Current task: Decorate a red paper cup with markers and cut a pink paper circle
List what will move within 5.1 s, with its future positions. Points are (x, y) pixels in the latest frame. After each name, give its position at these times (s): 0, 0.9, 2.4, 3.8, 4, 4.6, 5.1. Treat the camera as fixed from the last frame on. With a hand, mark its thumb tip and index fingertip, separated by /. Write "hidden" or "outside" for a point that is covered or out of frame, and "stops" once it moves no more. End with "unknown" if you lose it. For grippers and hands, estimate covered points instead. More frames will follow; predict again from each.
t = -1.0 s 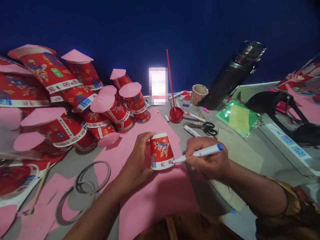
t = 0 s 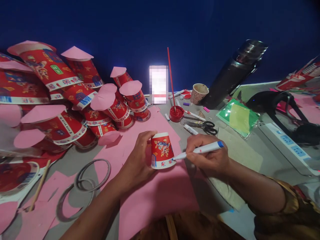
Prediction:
white marker with blue end: (198, 151) (197, 155) (182, 138) (195, 168) (194, 168) (196, 166) (193, 168)
left hand: (167, 160)/(157, 134) (169, 162)/(160, 136) (173, 169)/(156, 134) (163, 165)/(161, 135) (162, 164)/(161, 137) (164, 166)/(162, 137) (166, 168)/(165, 139)
right hand: (185, 155)/(187, 158) (184, 159)/(187, 163) (176, 180)/(170, 130) (183, 173)/(182, 173) (181, 171)/(181, 174) (183, 168)/(183, 173) (180, 170)/(181, 175)

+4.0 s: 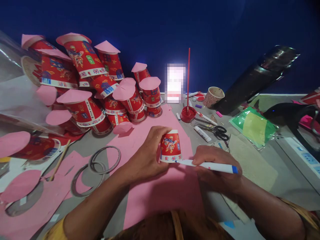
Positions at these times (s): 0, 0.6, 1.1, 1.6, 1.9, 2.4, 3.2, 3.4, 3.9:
white marker with blue end: (206, 165) (208, 164) (205, 166) (209, 164) (207, 167) (201, 170) (216, 158) (218, 158) (215, 164)
left hand: (170, 160)/(174, 132) (173, 161)/(175, 133) (174, 163)/(177, 134) (175, 163)/(176, 135) (174, 164)/(177, 134) (176, 168)/(177, 136) (177, 162)/(175, 132) (179, 161)/(173, 133) (178, 159)/(173, 130)
right hand: (193, 167)/(192, 169) (194, 164)/(194, 169) (192, 166)/(192, 171) (196, 163)/(196, 167) (192, 166)/(194, 170) (189, 170)/(189, 174) (202, 158)/(203, 161) (203, 157)/(204, 162) (199, 163)/(201, 167)

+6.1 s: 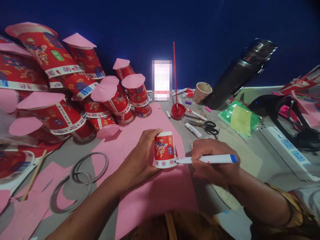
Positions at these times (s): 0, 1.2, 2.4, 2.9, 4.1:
white marker with blue end: (206, 159) (202, 163) (206, 162) (204, 163) (183, 141)
left hand: (171, 162)/(164, 131) (172, 163)/(166, 135) (174, 165)/(166, 134) (173, 165)/(167, 135) (174, 173)/(169, 133)
right hand: (191, 161)/(194, 166) (188, 165)/(192, 170) (190, 164)/(193, 169) (189, 164)/(192, 169) (173, 183)/(170, 133)

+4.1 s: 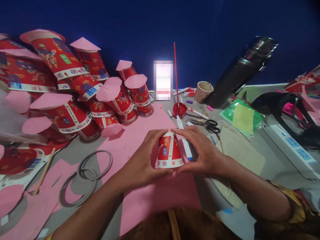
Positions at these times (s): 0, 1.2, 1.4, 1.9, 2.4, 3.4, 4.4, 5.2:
white marker with blue end: (184, 138) (203, 156) (204, 155) (205, 154) (204, 155) (201, 159) (205, 157) (202, 158)
right hand: (175, 179)/(171, 131) (191, 160)/(187, 159) (193, 161)/(189, 159) (194, 160)/(190, 159) (192, 159)/(189, 159) (190, 163)/(187, 163) (191, 161)/(191, 164) (189, 162)/(187, 164)

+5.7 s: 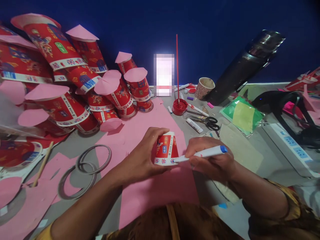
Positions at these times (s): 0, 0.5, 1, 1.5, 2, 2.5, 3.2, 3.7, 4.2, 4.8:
white marker with blue end: (200, 154) (207, 150) (213, 146) (210, 150) stops
left hand: (176, 168)/(171, 133) (176, 164)/(171, 131) (174, 161)/(164, 127) (171, 160)/(165, 127) (173, 160)/(165, 128) (172, 160)/(165, 127) (173, 162)/(167, 128) stops
right hand: (188, 157)/(187, 160) (192, 153)/(191, 157) (194, 148)/(195, 152) (193, 152)/(195, 156) (194, 151)/(197, 158) (194, 150)/(198, 156) (193, 150)/(196, 157) (193, 153)/(195, 158) (193, 155)/(196, 161) (194, 154)/(197, 161)

